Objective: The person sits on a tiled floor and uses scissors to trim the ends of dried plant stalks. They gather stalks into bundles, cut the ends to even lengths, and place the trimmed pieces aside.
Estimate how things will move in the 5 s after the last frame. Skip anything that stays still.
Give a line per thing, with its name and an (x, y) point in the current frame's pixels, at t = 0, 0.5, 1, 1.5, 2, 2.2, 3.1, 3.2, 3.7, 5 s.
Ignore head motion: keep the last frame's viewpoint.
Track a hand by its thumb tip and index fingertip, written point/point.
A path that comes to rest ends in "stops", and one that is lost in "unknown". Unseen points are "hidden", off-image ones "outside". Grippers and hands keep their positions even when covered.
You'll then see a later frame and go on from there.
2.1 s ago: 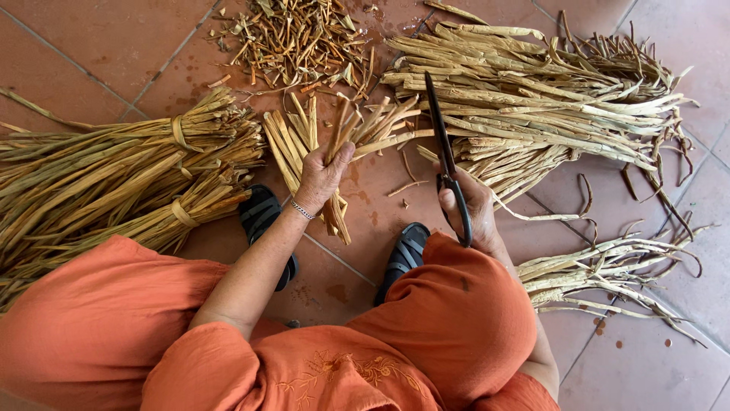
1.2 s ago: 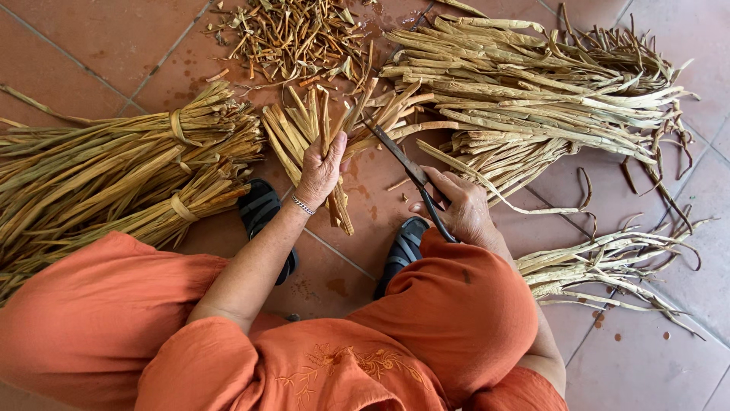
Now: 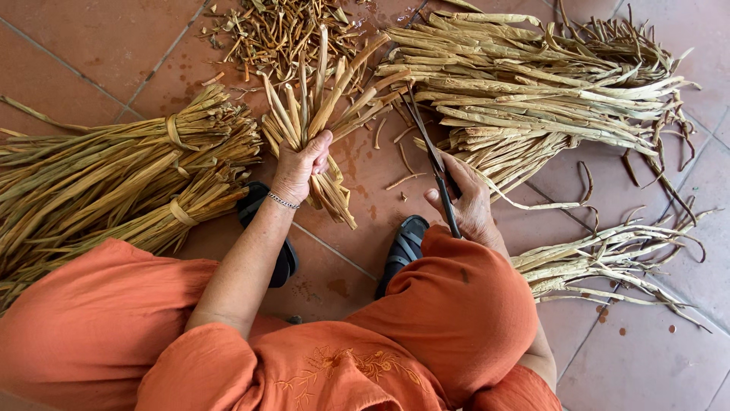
black scissors: (436, 166) (435, 156) (438, 156) (401, 198) (390, 227) stops
bundle of straight dried stalks: (308, 146) (317, 148) (312, 131) (439, 143) (515, 150) (538, 152) (591, 359) (574, 357) (615, 400) (615, 400)
bundle of curly-tipped dried stalks: (584, 260) (584, 260) (584, 260) (584, 260) (584, 260) (584, 260) (584, 260) (584, 260) (584, 260) (567, 234)
left hand: (329, 134)/(325, 141) (330, 138)/(330, 140) (328, 121)/(326, 113) unknown
right hand: (423, 192)/(444, 153) (420, 183)/(443, 151) (422, 179)/(443, 153) (402, 223)/(411, 197) (401, 184)/(455, 138) (415, 179)/(500, 115) (551, 338)/(559, 343) (539, 339)/(548, 347) (506, 269)/(535, 296) (500, 228)/(499, 218)

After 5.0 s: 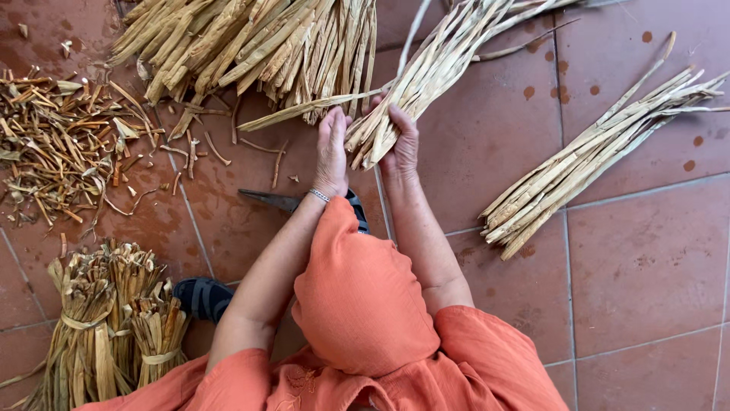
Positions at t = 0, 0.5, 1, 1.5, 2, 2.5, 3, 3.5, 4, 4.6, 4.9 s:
bundle of curly-tipped dried stalks: (424, 80) (420, 68) (314, 56) (197, 245) (202, 234) (129, 283) (169, 276) (201, 247) (177, 257) (58, 287) (116, 253)
small bunch of thin dried stalks: hidden hidden hidden hidden hidden hidden hidden hidden (271, 159) outside outside
left hand: (334, 116)/(342, 108) (317, 107)/(322, 95) (270, 199)/(265, 183) (279, 241)/(177, 133) (255, 215)/(255, 195) (196, 231)/(197, 221) (224, 229)/(238, 205) (235, 207)/(232, 189) (223, 208)/(221, 196) (71, 246)/(80, 227) (134, 210)/(146, 213)
right hand: (393, 106)/(388, 91) (382, 94)/(390, 75) (316, 43)/outside (277, 181)/(261, 168) (243, 169)/(188, 127) (298, 218)/(295, 194) (210, 226)/(221, 207) (241, 182)/(242, 164) (243, 171)/(240, 162) outside (542, 44)/(539, 25)

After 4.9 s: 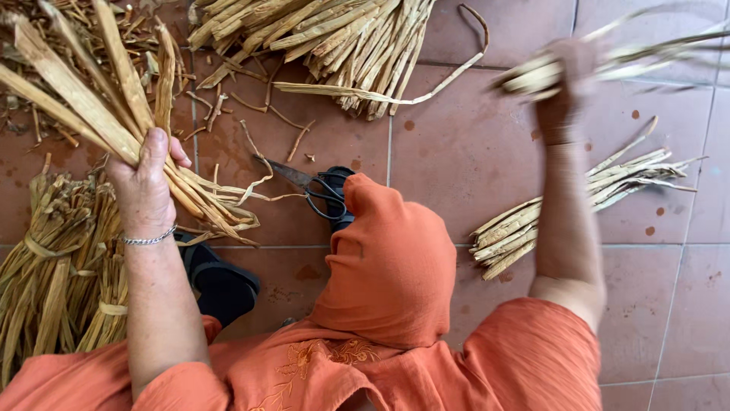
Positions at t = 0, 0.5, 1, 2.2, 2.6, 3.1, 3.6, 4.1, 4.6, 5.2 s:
black scissors: (308, 184) (308, 184) (305, 191) (313, 159) (285, 155) (279, 151) (281, 152) (283, 159) (280, 159) (269, 184)
bundle of curly-tipped dried stalks: (148, 154) (168, 163) (193, 176) (185, 177) (196, 188) (211, 183) (210, 182) (219, 181) (241, 182) (234, 181)
small bunch of thin dried stalks: (576, 69) (509, 132) stops
left hand: (157, 130)/(165, 138) (193, 147)/(186, 132) (211, 162)/(209, 152) (204, 167)/(199, 157) (222, 179)/(213, 167) (236, 177)/(229, 163) (234, 178)/(228, 163) (245, 171)/(237, 164) (267, 177)/(246, 158) (259, 175)/(252, 166)
right hand: (533, 89)/(535, 73) (432, 155)/(419, 125) (332, 212)/(326, 189) (320, 169)/(320, 151) (305, 165)/(295, 140) (298, 165)/(289, 134) (297, 170)/(291, 139) (300, 175)/(292, 139) (295, 182)/(294, 140) (293, 205)/(283, 164)

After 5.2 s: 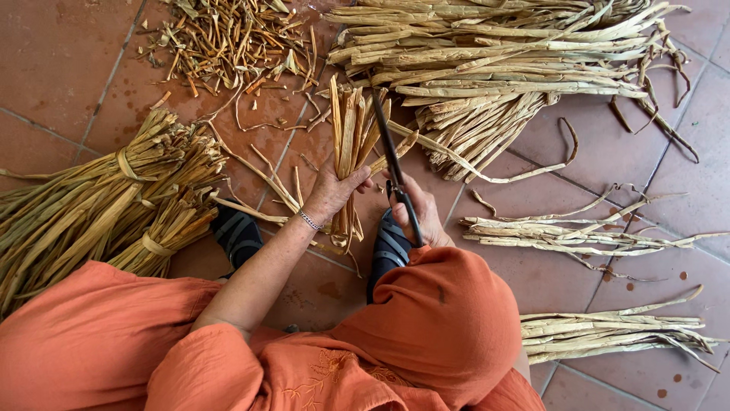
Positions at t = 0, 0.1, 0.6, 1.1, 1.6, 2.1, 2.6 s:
black scissors: (396, 176) (395, 175) (395, 169) (417, 162) (400, 167) (409, 161) (417, 164)
bundle of curly-tipped dried stalks: (346, 166) (347, 165) (348, 165) (350, 160) (354, 161) (361, 161) (364, 162)
left hand: (369, 170)/(363, 161) (369, 170)/(364, 161) (342, 148)/(361, 170) (363, 164)/(363, 166) (366, 161)/(360, 154) stops
right hand: (396, 202)/(394, 170) (394, 202)/(390, 171) (394, 198)/(394, 164) (405, 191)/(410, 156) (396, 201)/(398, 160) (398, 190)/(412, 154) (410, 190)/(407, 164)

